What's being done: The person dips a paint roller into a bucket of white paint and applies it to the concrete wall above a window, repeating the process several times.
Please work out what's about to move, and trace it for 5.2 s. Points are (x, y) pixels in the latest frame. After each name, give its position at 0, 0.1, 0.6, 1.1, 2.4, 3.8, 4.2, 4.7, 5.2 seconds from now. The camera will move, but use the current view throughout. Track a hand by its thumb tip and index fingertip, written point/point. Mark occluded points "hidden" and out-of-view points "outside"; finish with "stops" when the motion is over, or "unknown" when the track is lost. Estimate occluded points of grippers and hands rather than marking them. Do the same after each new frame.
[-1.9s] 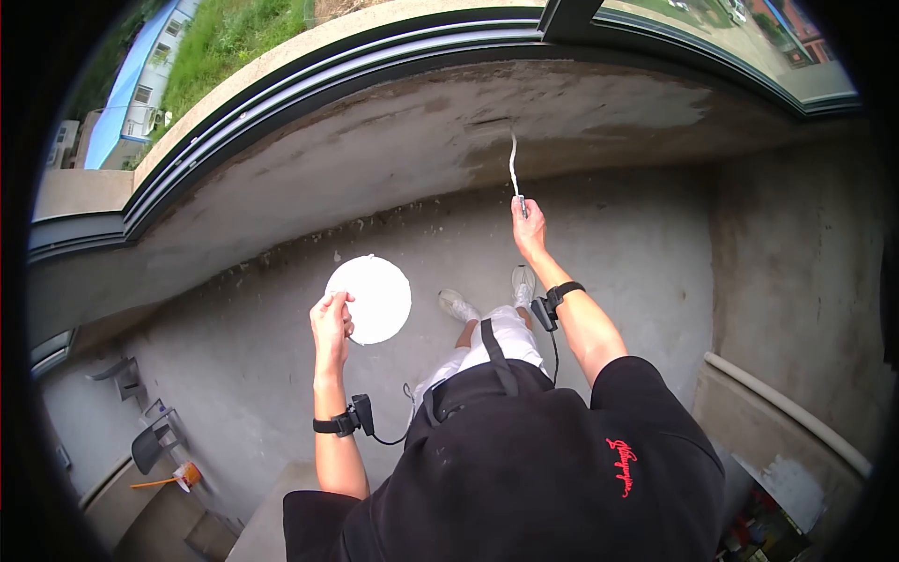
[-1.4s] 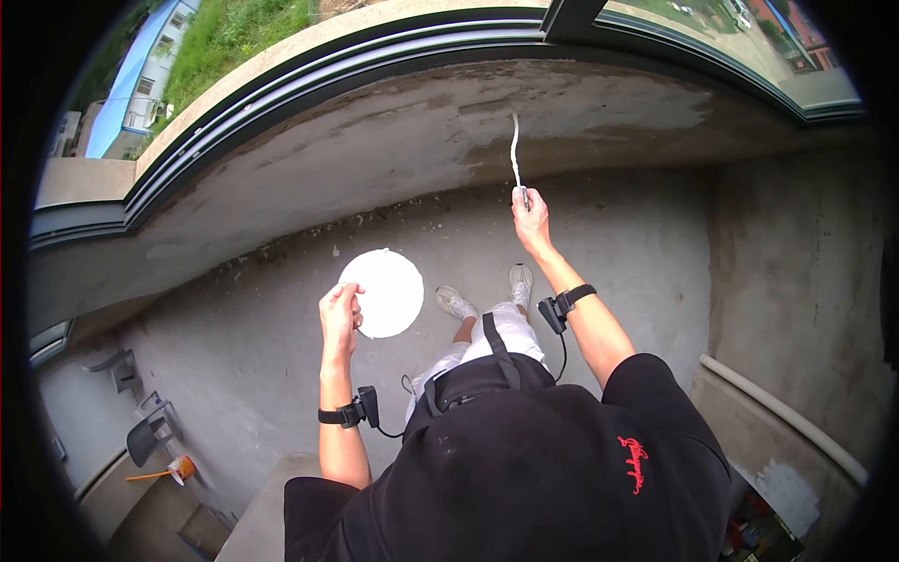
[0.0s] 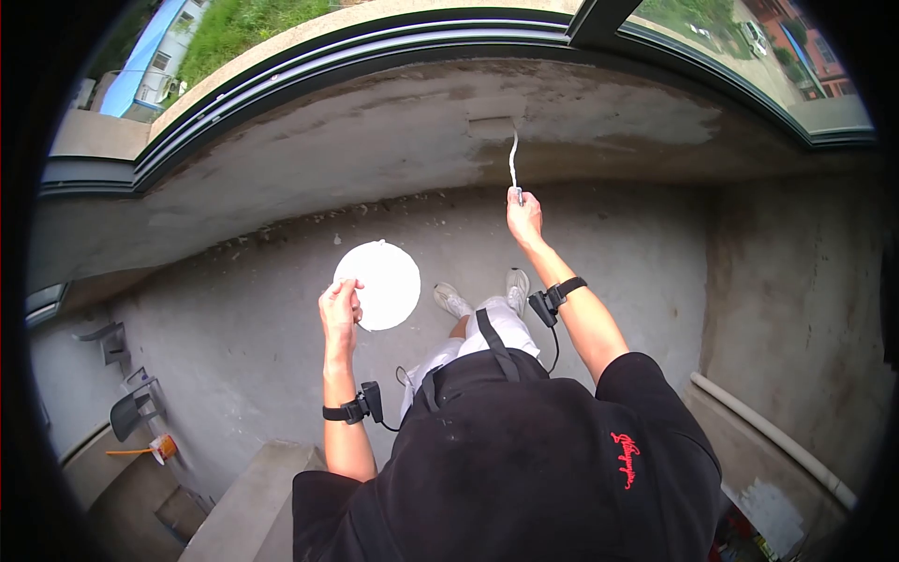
white paint bucket: (378, 285) (376, 286) (371, 284) (373, 281) (371, 276) (369, 276) (364, 281) (359, 282) (353, 279)
small paint roller: (513, 159) (510, 163) (513, 163) (522, 148) (519, 142) (512, 137) (500, 158) (501, 160) (511, 144)
left hand: (351, 279)/(360, 288) (351, 280)/(360, 289) (350, 280)/(359, 289) (351, 276)/(361, 286) (350, 272)/(360, 282) (350, 270)/(360, 281) (346, 276)/(357, 285) (343, 279)/(353, 287) (333, 278)/(344, 285)
right hand: (510, 188)/(513, 202) (509, 186)/(512, 204) (514, 182)/(513, 199) (524, 180)/(522, 194) (518, 180)/(515, 192) (514, 177)/(510, 190) (502, 177)/(500, 192) (500, 174)/(498, 185) (516, 170)/(512, 187)

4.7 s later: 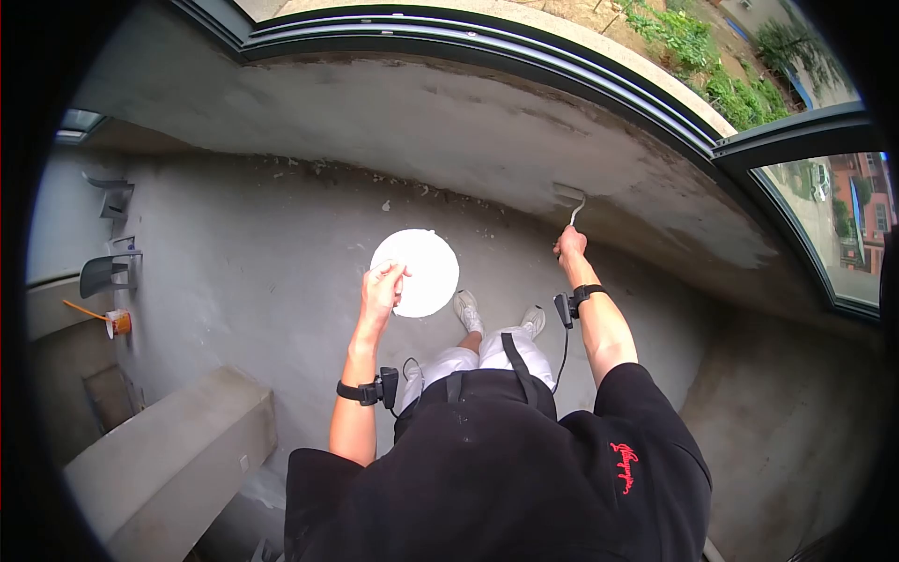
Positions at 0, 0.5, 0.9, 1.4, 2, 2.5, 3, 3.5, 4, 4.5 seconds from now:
white paint bucket: (416, 273) (412, 268) (423, 269) (449, 264) (450, 249) (440, 250) (452, 254) (437, 248) stops
small paint roller: (575, 215) (603, 215) (625, 226) (623, 229) (564, 223) (582, 209) (603, 191) (576, 197) (541, 202) (565, 205)
left hand: (401, 263)/(407, 275) (393, 259)/(401, 270) (405, 253)/(411, 266) (419, 248)/(426, 263) (421, 243)/(427, 254) (423, 244)/(424, 257) (427, 239)/(429, 256) (414, 240)/(415, 255) stops
right hand: (568, 227)/(562, 235) (597, 240)/(585, 252) (616, 261)/(602, 272) (611, 260)/(600, 272) (559, 233)/(548, 249) (575, 229)/(563, 244) (595, 222)/(581, 235) (570, 216)/(558, 230) (535, 204)/(522, 216) (562, 214)/(552, 226)

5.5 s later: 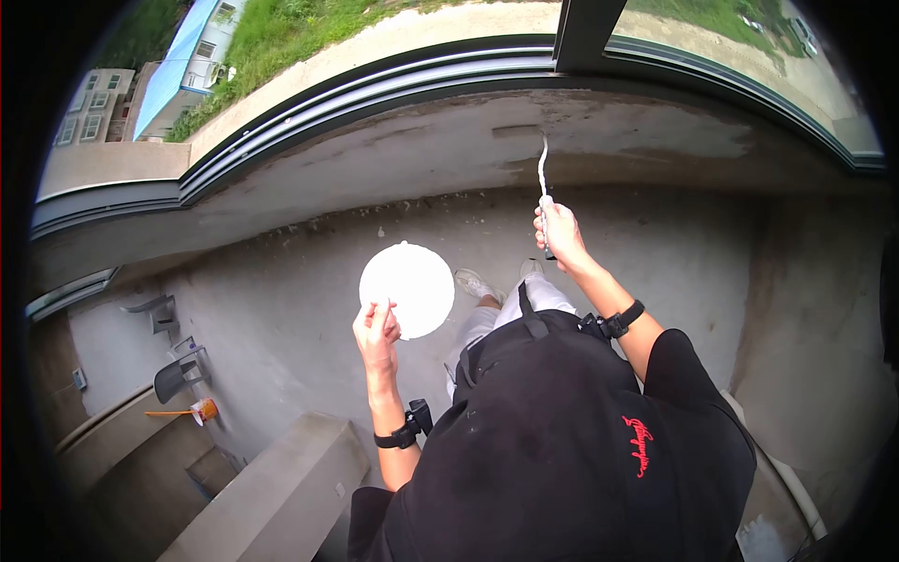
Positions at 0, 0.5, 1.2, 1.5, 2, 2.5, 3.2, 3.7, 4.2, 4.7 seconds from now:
white paint bucket: (407, 291) (403, 293) (396, 302) (414, 292) (428, 291) (424, 290) (424, 292) (426, 291) (426, 287) (421, 286)
small paint roller: (542, 171) (534, 179) (544, 170) (542, 175) (545, 176) (556, 167) (554, 169) (548, 176) (525, 193) (520, 178)
left hand: (381, 299)/(391, 306) (388, 304)/(395, 305) (394, 306)/(400, 307) (401, 304)/(408, 304) (411, 304)/(416, 303) (411, 301)/(415, 299) (411, 302)/(415, 300) (412, 305)/(415, 301) (412, 303)/(415, 300) (405, 301)/(409, 300)
right hand: (545, 197)/(537, 214) (530, 187)/(527, 198) (557, 187)/(546, 204) (545, 187)/(538, 203) (544, 185)/(539, 197) (561, 194)/(549, 208) (558, 198)/(549, 209) (547, 185)/(542, 198) (529, 199)/(525, 212) (521, 185)/(517, 198)

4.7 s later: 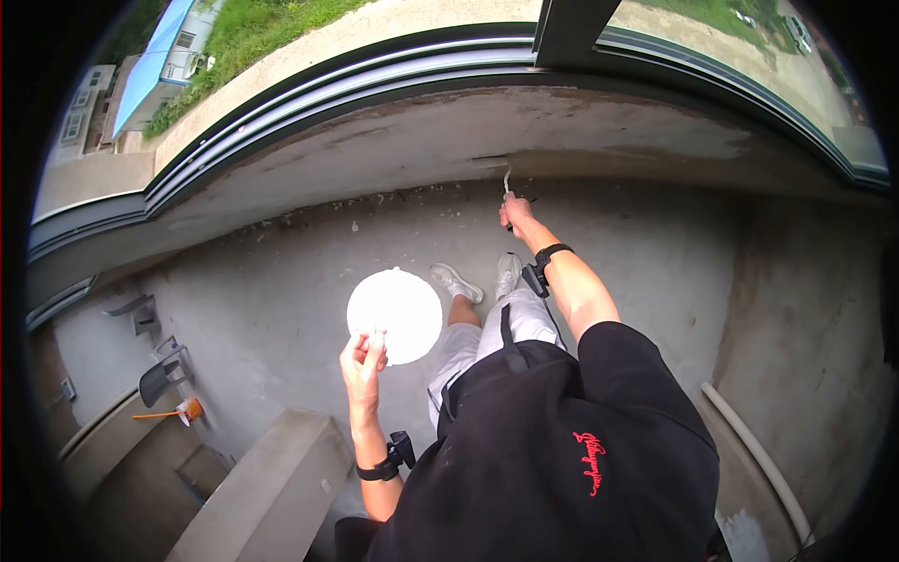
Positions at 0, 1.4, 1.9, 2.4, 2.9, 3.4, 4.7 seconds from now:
white paint bucket: (395, 318) (397, 282) (352, 279) (349, 287) (353, 281) (324, 297) (300, 313)
small paint roller: (506, 184) (534, 191) (524, 192) (519, 191) (526, 195) (452, 187) (425, 172)
left hand: (377, 336)/(382, 332) (365, 290)/(373, 290) (337, 297)/(339, 299) (335, 302)/(335, 307) (342, 298)/(342, 297) (324, 308)/(323, 307) (307, 319)/(307, 319)
right hand: (506, 192)/(502, 206) (536, 217)/(527, 234) (527, 212)/(520, 227) (516, 203)/(511, 213) (533, 226)/(519, 237) (480, 241)/(495, 242) (450, 224)/(469, 217)

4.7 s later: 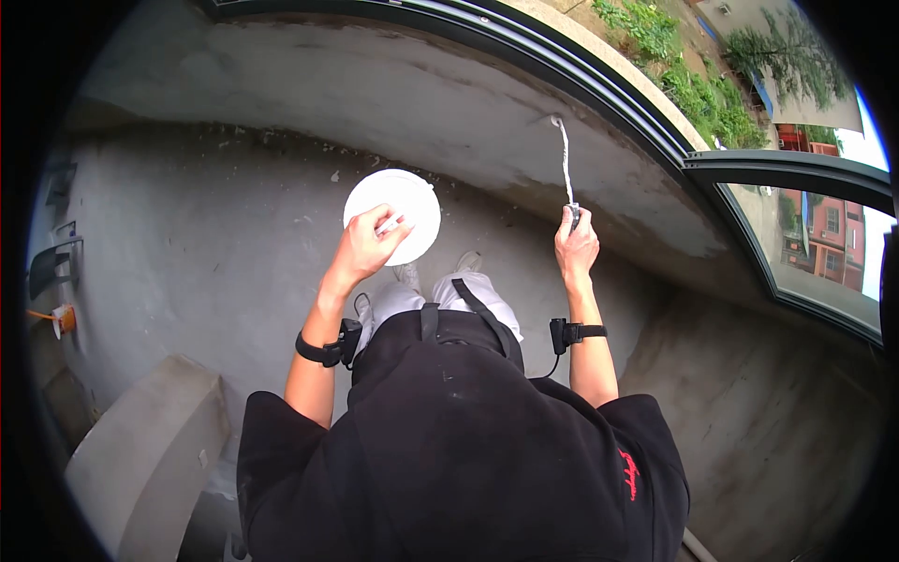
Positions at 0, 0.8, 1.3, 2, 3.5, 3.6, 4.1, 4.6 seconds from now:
white paint bucket: (392, 216) (380, 223) (367, 228) (371, 237) (390, 227) (390, 227) (395, 228) (412, 225)
small paint roller: (566, 166) (609, 200) (541, 157) (510, 135) (542, 183) (534, 175) (485, 148) (571, 200)
left hand: (406, 226)/(392, 227) (396, 226)/(383, 228) (385, 234)/(371, 239) (385, 240)/(370, 248) (397, 236)/(386, 242) (397, 235)/(386, 241) (400, 234)/(390, 239) (417, 234)/(402, 236)
right hand: (568, 210)/(576, 212) (604, 236)/(609, 243) (544, 197)/(551, 203) (522, 173)/(533, 176) (534, 211)/(541, 218) (529, 205)/(536, 212) (497, 177)/(506, 183) (574, 235)/(581, 240)

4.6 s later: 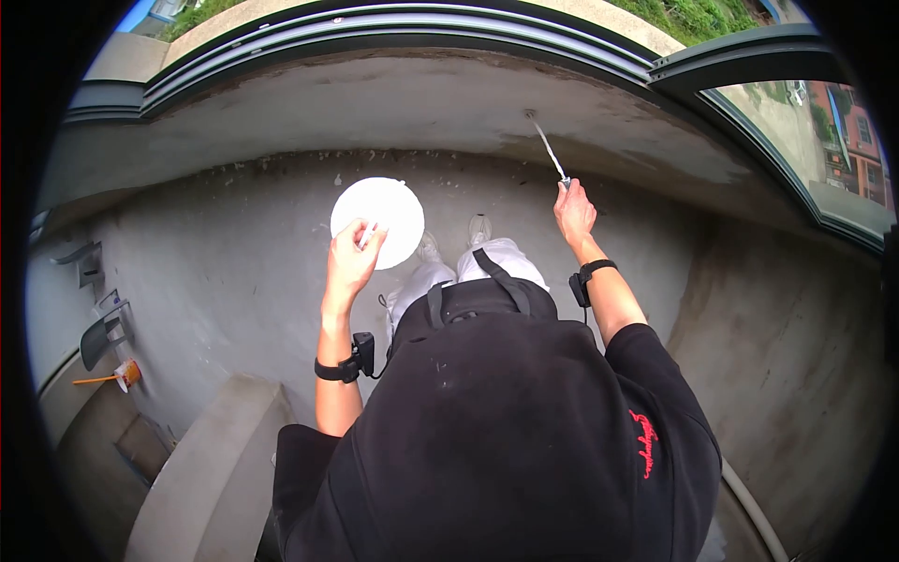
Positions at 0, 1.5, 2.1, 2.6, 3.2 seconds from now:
white paint bucket: (378, 223) (359, 226) (374, 219) (381, 227) (389, 226)
small paint roller: (549, 150) (480, 142) (555, 146) (565, 156) (461, 196)
left hand: (383, 230)/(373, 235) (364, 234)/(362, 242) (371, 223)/(369, 231) (368, 223)/(366, 236) (367, 203)/(373, 210)
right hand: (562, 185)/(572, 188) (488, 162)/(499, 164) (567, 171)/(577, 175) (584, 184)/(592, 191) (508, 218)/(518, 217)

